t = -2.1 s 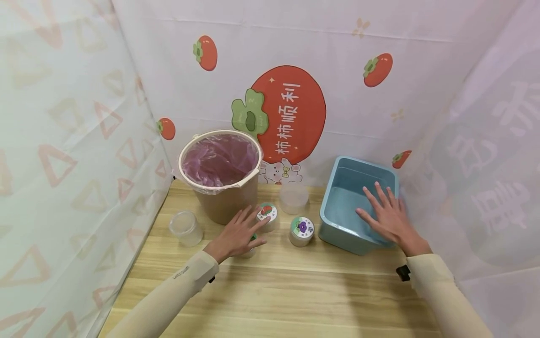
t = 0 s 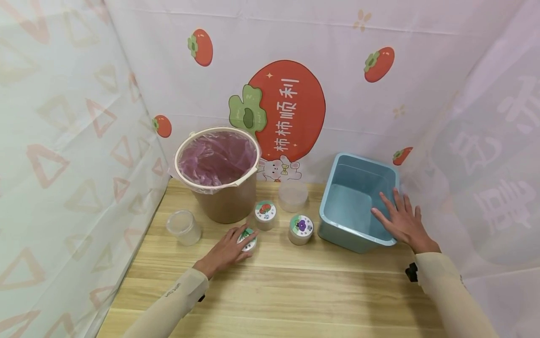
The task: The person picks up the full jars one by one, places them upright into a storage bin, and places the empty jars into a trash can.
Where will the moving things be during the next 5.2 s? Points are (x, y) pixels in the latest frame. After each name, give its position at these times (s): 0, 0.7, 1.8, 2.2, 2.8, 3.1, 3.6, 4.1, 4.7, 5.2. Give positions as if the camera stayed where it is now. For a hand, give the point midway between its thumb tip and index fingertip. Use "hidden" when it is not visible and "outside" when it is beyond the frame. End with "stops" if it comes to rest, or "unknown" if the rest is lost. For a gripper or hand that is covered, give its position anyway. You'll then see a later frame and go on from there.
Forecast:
jar with green-patterned white lid: (247, 240) (254, 233) (285, 206) (297, 195) (319, 184) (333, 183) (349, 186) (360, 190) (359, 201) (356, 205)
left hand: (254, 245) (260, 238) (294, 212) (306, 200) (328, 190) (342, 191) (359, 195) (370, 198) (368, 208) (365, 212)

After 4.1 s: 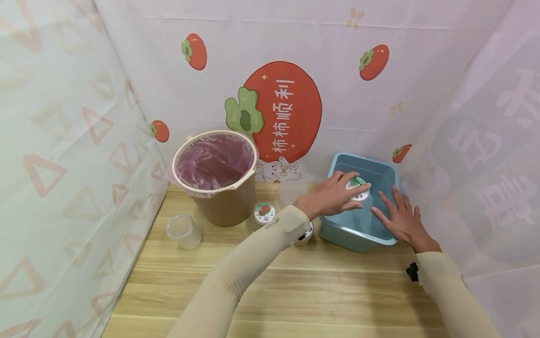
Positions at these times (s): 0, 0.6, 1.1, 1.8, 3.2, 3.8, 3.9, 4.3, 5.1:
jar with green-patterned white lid: (358, 190) (357, 200) (354, 205) hidden (340, 219) stops
left hand: (368, 197) (367, 208) (364, 211) (364, 211) (332, 215) (320, 221) (319, 222) (315, 224) (314, 230)

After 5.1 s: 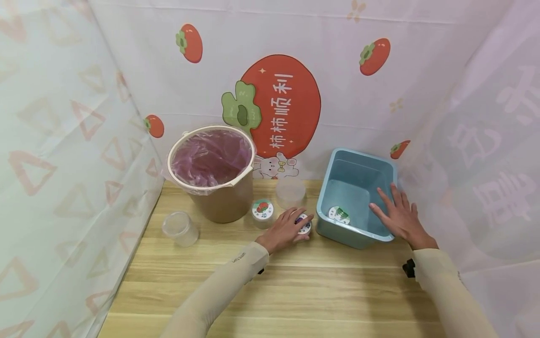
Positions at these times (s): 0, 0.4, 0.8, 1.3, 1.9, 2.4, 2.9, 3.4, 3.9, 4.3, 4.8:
jar with purple grape lid: (302, 225) (302, 225) (302, 226) (301, 220) (302, 205) (315, 189) (335, 178) (351, 177) (355, 178) stops
left hand: (312, 227) (311, 229) (310, 229) (310, 222) (311, 208) (323, 192) (344, 183) (360, 182) (364, 182) stops

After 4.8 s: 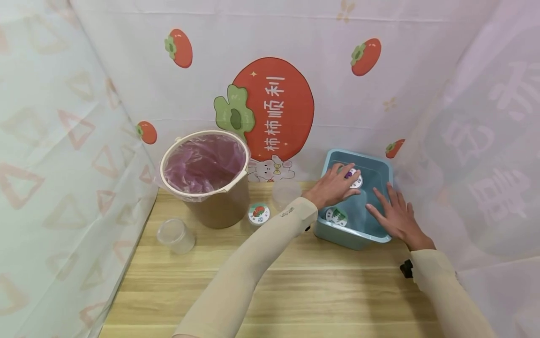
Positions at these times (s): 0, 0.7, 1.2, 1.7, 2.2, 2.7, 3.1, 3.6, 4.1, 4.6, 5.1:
jar with purple grape lid: (353, 179) (353, 180) (353, 181) (350, 184) (335, 197) stops

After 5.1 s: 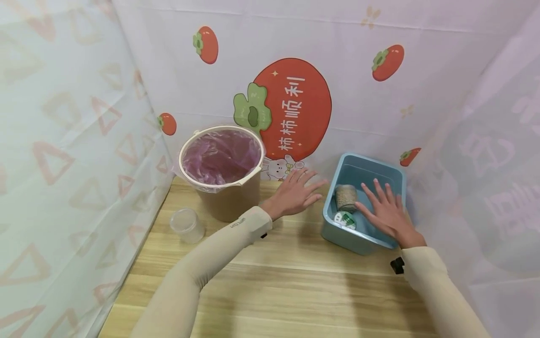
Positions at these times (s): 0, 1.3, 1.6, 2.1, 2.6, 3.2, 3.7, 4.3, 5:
jar with red strawberry lid: (268, 213) (268, 213) (268, 213) (268, 213) (268, 213) (268, 213) (268, 213) (266, 213) (283, 207)
left hand: (324, 189) (266, 167) (248, 165) (220, 164) (202, 164) (194, 166) stops
right hand: (362, 196) (313, 186) unknown

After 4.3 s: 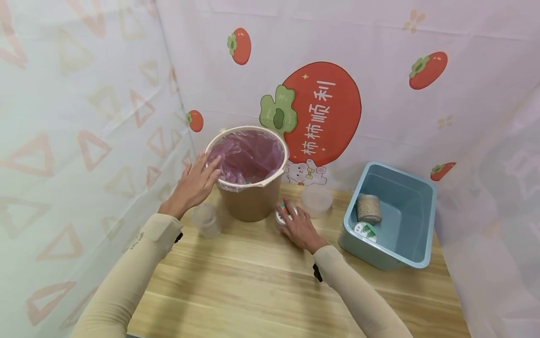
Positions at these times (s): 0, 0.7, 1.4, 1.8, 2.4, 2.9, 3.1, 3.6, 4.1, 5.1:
jar with red strawberry lid: (285, 216) (304, 212) (308, 190) (305, 169) (277, 154) (261, 149) hidden hidden hidden hidden
right hand: (279, 217) (297, 212) (303, 189) (297, 169) (270, 151) (255, 145) (261, 142) (286, 147) (293, 158) (299, 184)

